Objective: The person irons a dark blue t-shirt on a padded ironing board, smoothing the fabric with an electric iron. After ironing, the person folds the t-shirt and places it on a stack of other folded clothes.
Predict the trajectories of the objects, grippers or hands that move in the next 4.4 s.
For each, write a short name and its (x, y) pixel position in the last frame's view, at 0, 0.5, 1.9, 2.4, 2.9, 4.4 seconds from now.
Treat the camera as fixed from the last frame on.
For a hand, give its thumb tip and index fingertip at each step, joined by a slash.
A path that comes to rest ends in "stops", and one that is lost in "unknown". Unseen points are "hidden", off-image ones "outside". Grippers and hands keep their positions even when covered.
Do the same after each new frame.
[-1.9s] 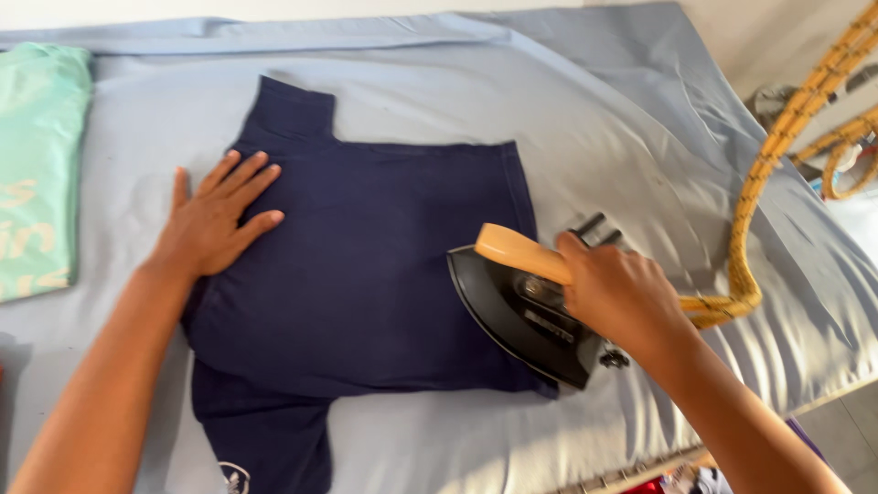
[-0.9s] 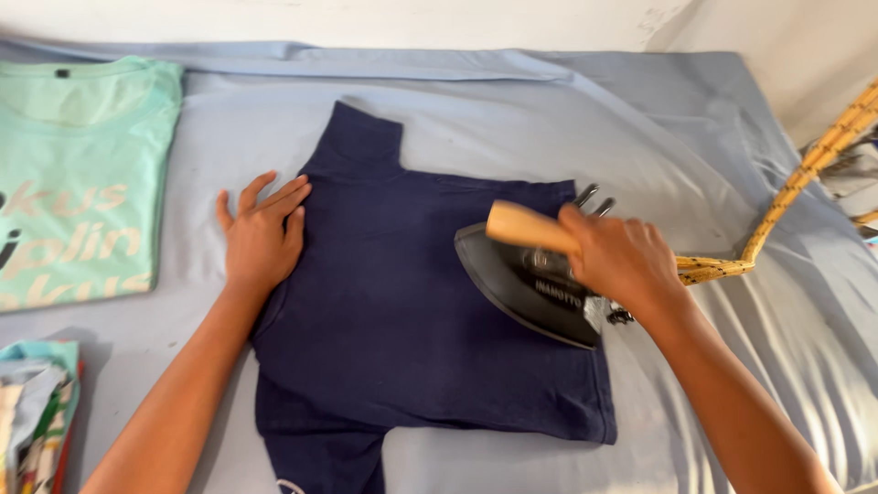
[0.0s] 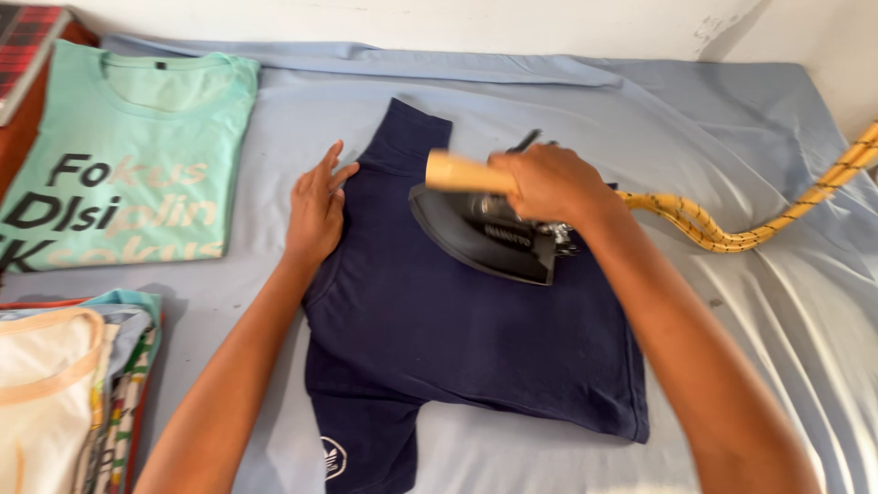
black iron with wooden handle: (490, 220) (431, 197) (424, 363) (436, 388) (395, 383) (625, 391)
left hand: (337, 192)/(339, 144) (306, 184)/(316, 148) (329, 484)/(325, 452) outside (178, 272)/(176, 242) (378, 240)/(371, 198)
right hand: (518, 193)/(501, 176) (454, 157)/(448, 142) (460, 330)/(445, 307) (464, 347)/(436, 325) (417, 347)/(377, 328) (675, 387)/(667, 360)

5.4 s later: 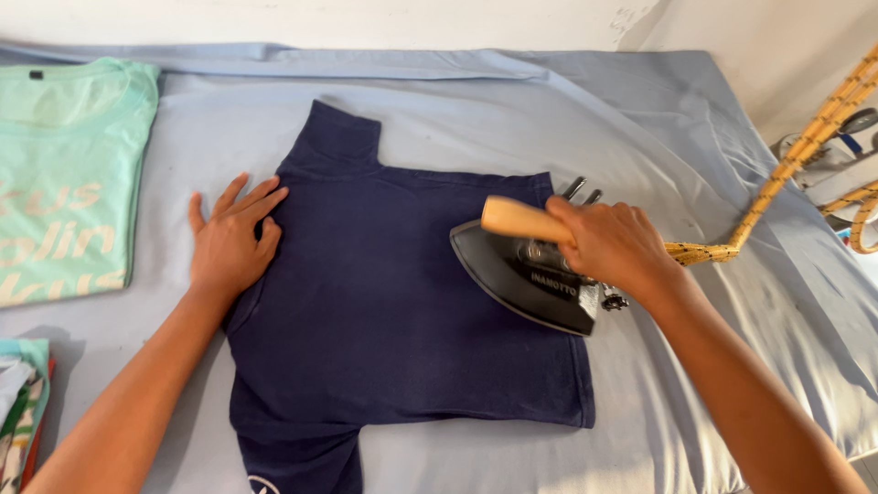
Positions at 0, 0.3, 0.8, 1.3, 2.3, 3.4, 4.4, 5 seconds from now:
black iron with wooden handle: (532, 265) (494, 225) (440, 207) (403, 198) (351, 245) (415, 362) (539, 273) (544, 313)
left hand: (268, 223)/(284, 194) (261, 214)/(276, 183) (261, 214)/(273, 187) (258, 215)/(262, 188) (221, 212)/(233, 179) (311, 225)/(304, 188) (300, 213)/(297, 198) (333, 280)/(315, 224)
right hand: (570, 244)/(558, 215) (523, 204)/(510, 170) (466, 181)/(451, 154) (425, 170)/(412, 144) (378, 205)/(369, 177) (445, 326)/(431, 300) (581, 260)/(578, 233) (589, 294)/(591, 271)

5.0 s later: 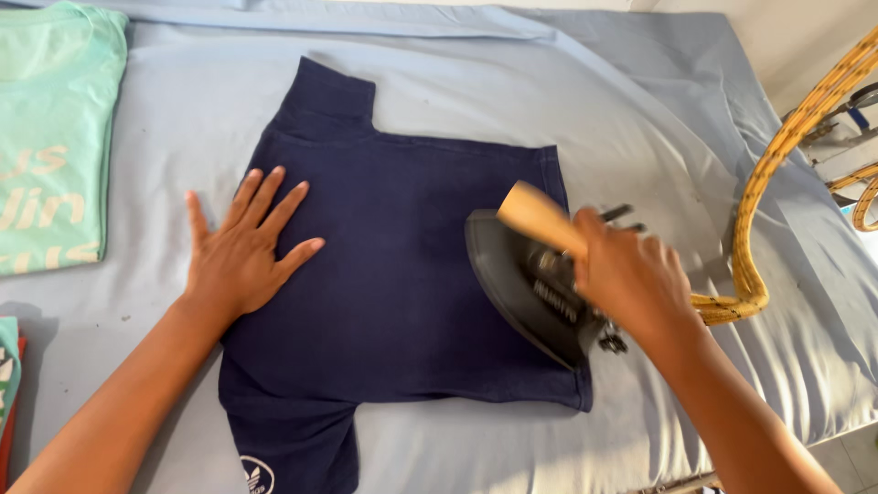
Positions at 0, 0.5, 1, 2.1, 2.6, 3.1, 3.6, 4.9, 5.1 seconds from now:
black iron with wooden handle: (539, 279) (542, 215) (480, 195) (319, 226) (311, 352) (479, 329) (572, 202) (336, 175) (337, 197)
left hand: (321, 243)/(300, 183) (294, 224)/(259, 169) (267, 212)/(253, 170) (231, 216)/(214, 178) (266, 221)/(249, 176) (275, 219)/(262, 178) (320, 224)/(285, 170) (234, 214)/(232, 180) (219, 209)/(224, 179)
right hand: (586, 260)/(589, 236) (581, 193)/(567, 153) (524, 164)/(502, 137) (374, 171)/(356, 154) (383, 290)/(364, 271) (535, 288)/(536, 267) (614, 175)/(622, 155) (375, 123)/(358, 96) (380, 149)/(354, 132)

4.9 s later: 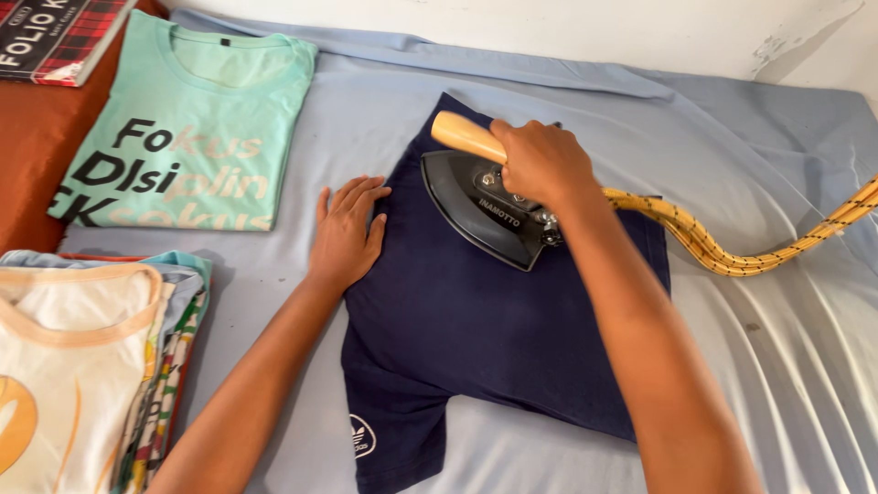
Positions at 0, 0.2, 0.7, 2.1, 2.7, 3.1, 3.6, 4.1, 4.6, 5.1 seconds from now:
black iron with wooden handle: (487, 199) (482, 217) (469, 247) (689, 272) (799, 340) stops
dark blue t-shirt: (487, 299) (487, 299) (487, 299) (487, 299) (487, 299) (499, 300) (506, 249) (495, 253) (498, 318) (489, 318)
left hand: (380, 218)/(385, 190) (371, 211)/(381, 188) (364, 187)/(378, 166) (431, 247)/(432, 209) outside/(382, 413) (372, 437)/(398, 410) (443, 200)/(435, 171) (375, 270)/(348, 280) (359, 358)/(323, 352) (504, 444)/(527, 388)
right hand: (514, 163)/(503, 139) (512, 185)/(491, 168) (495, 214)/(482, 191) (740, 258)/(759, 224) (587, 441)/(606, 399) (655, 457)/(652, 438) (652, 273)/(654, 269) (631, 335)/(661, 335) (648, 426)/(669, 415) (579, 457)/(589, 388)

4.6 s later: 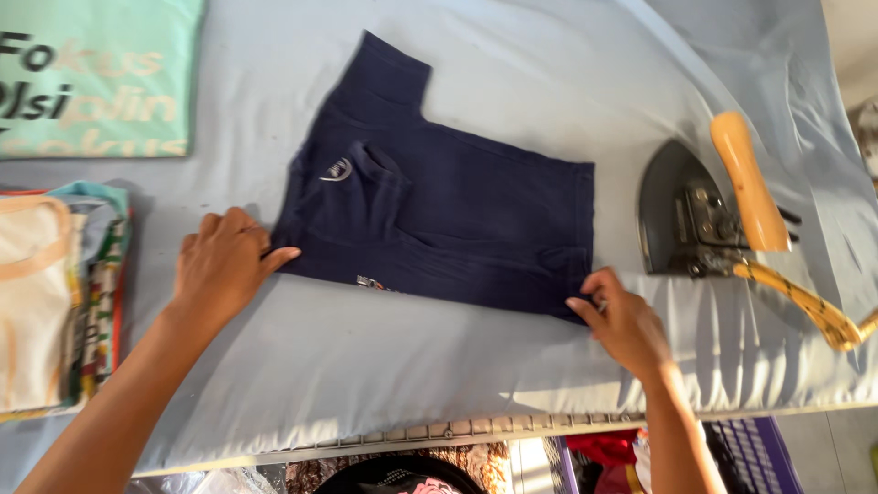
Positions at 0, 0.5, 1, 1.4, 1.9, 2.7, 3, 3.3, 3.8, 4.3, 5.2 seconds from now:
black iron with wooden handle: (700, 206) (700, 206) (700, 206) (700, 206) (700, 206) (700, 206) (700, 206) (700, 206) (673, 196) (556, 167) (460, 150)
left hand: (295, 252)/(259, 249) (435, 320)/(457, 270) (351, 157)/(351, 117) (345, 165)/(358, 119) (341, 157)/(363, 148) (345, 223)/(355, 215) (346, 240)/(348, 191) (405, 231)/(415, 188) (538, 241)/(543, 201) (349, 129)/(350, 86) (324, 107)/(308, 112)
right hand: (568, 300)/(588, 291) (503, 327)/(515, 268) (396, 191)/(406, 172) (407, 170)/(423, 172) (390, 191)/(415, 184) (366, 244)/(361, 232) (380, 271)/(374, 239) (651, 176)/(697, 133) (698, 208)/(726, 177) (583, 161)/(592, 128) (496, 142)/(494, 115)

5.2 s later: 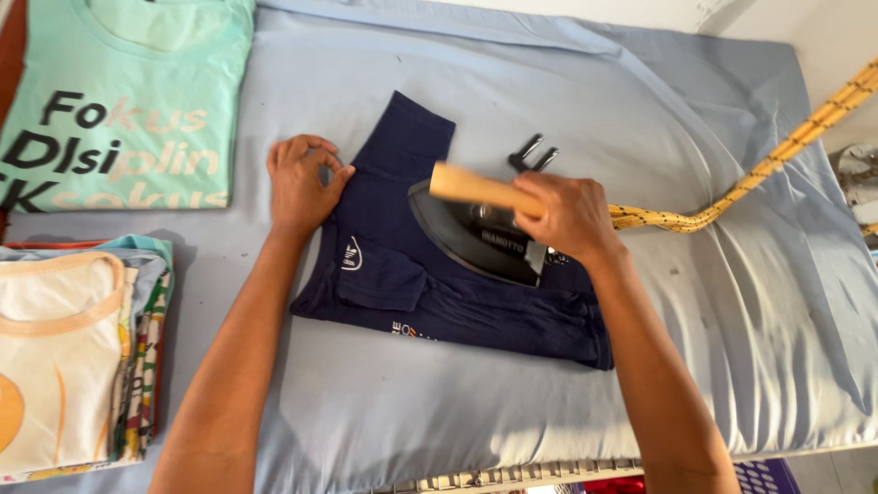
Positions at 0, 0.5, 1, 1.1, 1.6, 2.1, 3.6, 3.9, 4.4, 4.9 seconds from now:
black iron with wooden handle: (484, 222) (432, 234) (424, 231) (447, 236) (606, 242) (683, 225) (683, 225) (683, 225) (683, 225) (659, 231)
dark blue t-shirt: (432, 268) (432, 268) (432, 268) (432, 268) (432, 268) (432, 268) (432, 268) (432, 268) (458, 289) (445, 272)
left hand: (350, 171)/(335, 175) (311, 142)/(323, 147) (349, 169)/(336, 141) (361, 186)/(357, 151) (362, 190)/(365, 163) (418, 144)/(415, 69) (430, 306)/(440, 252) (411, 287)/(414, 238) (367, 206)/(338, 200) (517, 323)/(529, 266)
right hand: (516, 209)/(514, 185) (460, 209)/(451, 190) (453, 212)/(449, 189) (477, 223)/(470, 195) (647, 241)/(658, 209) (582, 219)/(592, 183) (513, 349)/(513, 281) (582, 351)/(592, 295) (606, 270)/(626, 235) (686, 232)/(717, 209)

